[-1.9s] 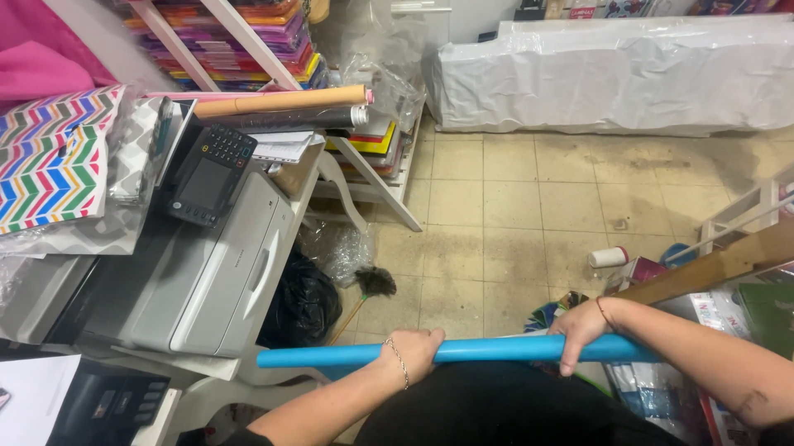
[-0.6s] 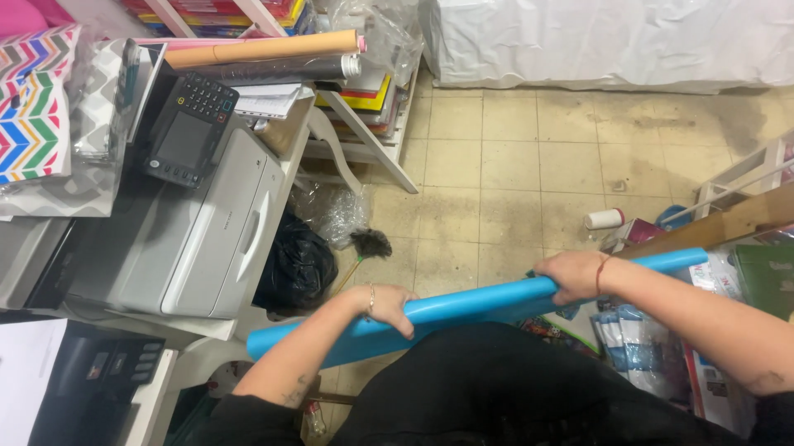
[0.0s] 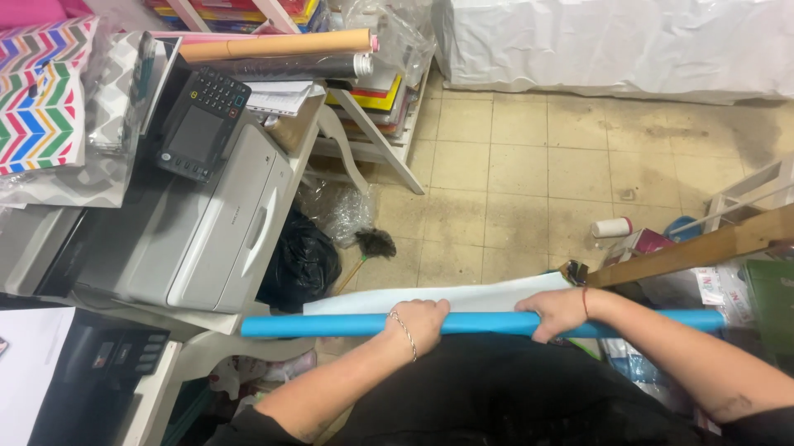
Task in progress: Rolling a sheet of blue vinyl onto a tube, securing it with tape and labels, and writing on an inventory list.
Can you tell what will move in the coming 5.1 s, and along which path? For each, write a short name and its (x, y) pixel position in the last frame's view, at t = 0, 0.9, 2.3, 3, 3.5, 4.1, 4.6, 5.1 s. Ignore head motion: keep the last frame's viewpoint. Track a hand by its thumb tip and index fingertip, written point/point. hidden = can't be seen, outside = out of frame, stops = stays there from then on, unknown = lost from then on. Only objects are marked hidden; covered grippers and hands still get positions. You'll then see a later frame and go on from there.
blue vinyl roll: (484, 323) (474, 309) (474, 312) (484, 310) (468, 295) (448, 297) (410, 293) (409, 267)
left hand: (434, 321)/(437, 307) (422, 343)/(428, 320) (424, 346)/(430, 319) (433, 333)/(435, 308) (431, 318)/(430, 297) (440, 314)/(438, 294) (402, 308)/(401, 293) (419, 272)/(413, 262)
right hand: (536, 342)/(520, 327) (523, 320)/(513, 299) (526, 325)/(517, 301) (531, 327)/(520, 309) (512, 313)/(508, 290) (483, 303)/(476, 284) (592, 187)/(558, 181) (563, 161)/(515, 165)

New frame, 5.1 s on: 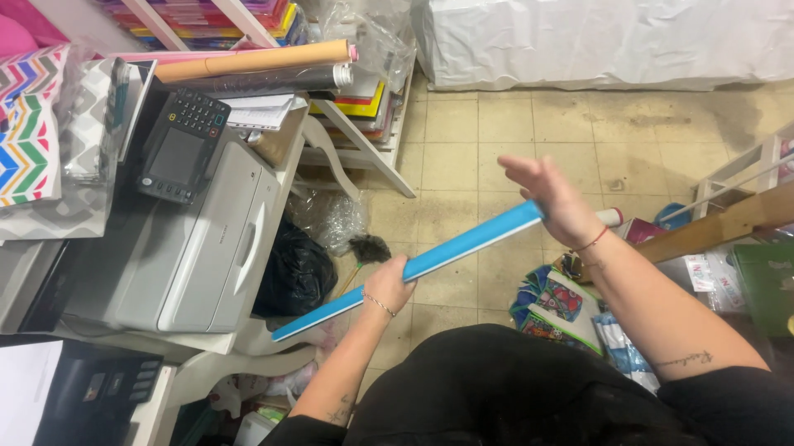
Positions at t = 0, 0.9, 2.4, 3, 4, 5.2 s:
blue vinyl roll: (403, 273) (218, 319) outside outside outside outside
left hand: (414, 276)/(407, 267) (221, 297)/(214, 302) outside outside outside outside
right hand: (547, 156)/(501, 163) (426, 222)/(431, 207) outside outside outside outside

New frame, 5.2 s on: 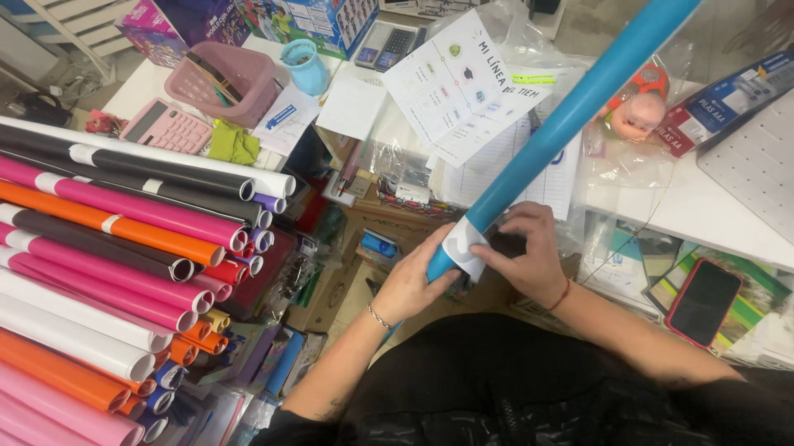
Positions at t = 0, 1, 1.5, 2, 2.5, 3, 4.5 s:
blue vinyl roll: (462, 240) (443, 239) (444, 241) (439, 249) (441, 241) (441, 242) (485, 248)
white paper strip: (464, 245) (450, 243) (455, 245) (448, 255) (450, 245) (449, 241) (488, 246)
left hand: (457, 276)/(452, 223) (451, 269)/(447, 245) (454, 270)/(449, 246) (430, 256)/(450, 250) (434, 240)/(446, 247) (426, 232)/(443, 258) (485, 260)/(486, 257)
right hand: (478, 248)/(507, 224) (461, 247)/(467, 241) (464, 243)/(473, 246) (460, 256)/(460, 252) (456, 241)/(463, 240) (459, 242)/(468, 240) (496, 252)/(495, 230)

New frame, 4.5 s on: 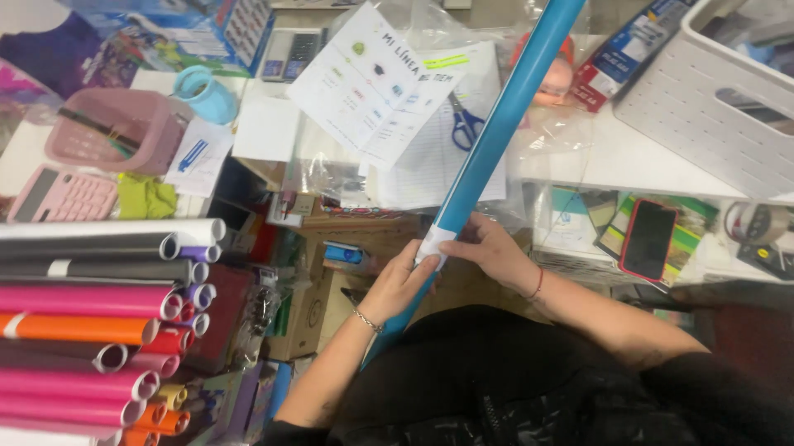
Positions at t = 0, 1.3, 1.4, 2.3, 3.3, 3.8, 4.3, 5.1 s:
blue vinyl roll: (434, 245) (497, 208) (494, 206) (493, 209) (493, 213) (495, 222) (497, 240) (482, 225)
white paper strip: (434, 245) (497, 208) (494, 206) (493, 209) (493, 213) (495, 222) (495, 242) (482, 225)
piece of clear tape: hidden (672, 178) (660, 185) (495, 218) hidden hidden hidden hidden
left hand: (436, 259)/(438, 254) (497, 217)/(497, 220) (495, 216)/(492, 221) (492, 221)/(493, 219) (502, 226)/(491, 221) (495, 225)/(499, 229) (488, 234)/(506, 258) (468, 214)/(489, 217)
right hand: (446, 247)/(441, 224) (674, 193)/(672, 197) (672, 196)/(671, 197) (503, 225)/(512, 233) (504, 222)/(513, 229) (509, 234)/(516, 233) (506, 256)/(502, 220) (500, 237)/(501, 220)

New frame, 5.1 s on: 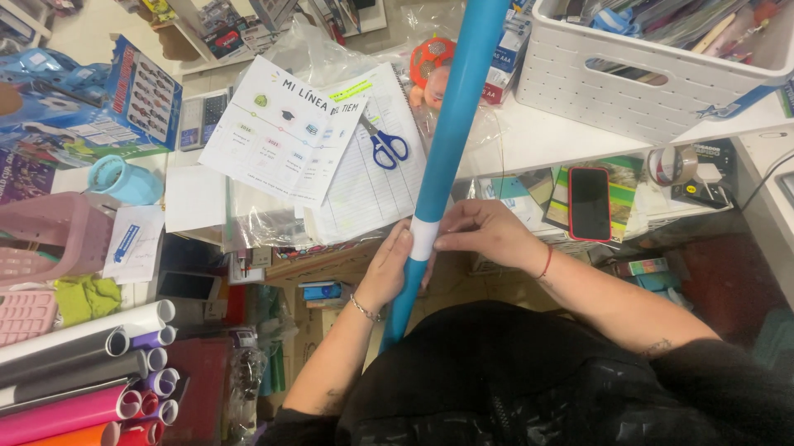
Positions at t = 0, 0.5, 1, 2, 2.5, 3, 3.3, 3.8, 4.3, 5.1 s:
blue vinyl roll: (423, 237) (417, 232) (409, 242) (413, 240) (415, 255) (424, 229) (379, 242) (304, 438) outside outside
white paper strip: (423, 237) (417, 232) (409, 242) (413, 240) (415, 255) (424, 229) (379, 242) (305, 438) outside outside
left hand: (405, 230)/(429, 227) (419, 237)/(416, 220) (391, 236)/(413, 230) (393, 234)/(426, 222) (386, 234)/(426, 275) (408, 261)/(428, 267) (385, 279)/(372, 266) (333, 429)/(286, 438) outside outside
right hand: (442, 244)/(441, 226) (432, 245)/(433, 225) (430, 246)/(433, 240) (421, 258)/(432, 245) (431, 254)/(424, 236) (429, 232)/(419, 216) (389, 263)/(373, 246) (317, 437)/(295, 436) outside outside

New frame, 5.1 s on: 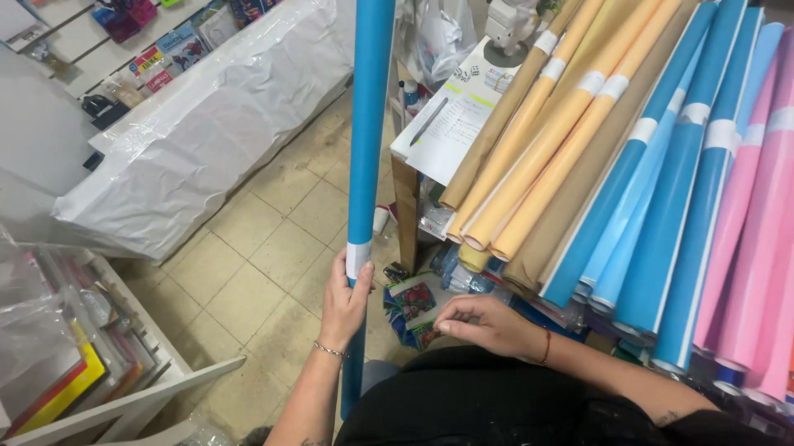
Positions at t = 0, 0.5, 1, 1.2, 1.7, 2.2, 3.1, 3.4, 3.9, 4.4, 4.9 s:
blue vinyl roll: (359, 259) (326, 165) (354, 133) (369, 135) (386, 143) (389, 142) (385, 141) (384, 142) (372, 125) (364, 142) (371, 180)
white paper strip: (359, 259) (326, 166) (354, 133) (369, 135) (386, 143) (389, 142) (385, 141) (384, 142) (372, 125) (364, 142) (371, 180)
gray pen: (429, 121) (429, 121) (437, 124) (487, 133) (479, 149) (480, 146) (481, 144) (483, 145) (415, 145) (373, 146) (389, 188)
left hand: (370, 265)/(359, 251) (329, 175)/(331, 165) (352, 137)/(363, 132) (366, 138)/(379, 137) (381, 146)/(393, 143) (383, 145)/(397, 143) (380, 144)/(393, 145) (380, 145)/(392, 144) (366, 124)/(382, 122) (365, 150)/(379, 134) (358, 157)/(390, 164)
right hand: (445, 328)/(439, 331) (368, 203)/(375, 202) (432, 135)/(442, 147) (474, 123)/(478, 128) (464, 138)/(468, 140) (461, 142)/(462, 148) (461, 140)/(462, 146) (465, 141)/(465, 147) (404, 133)/(406, 127) (360, 138)/(366, 131) (371, 179)/(374, 174)

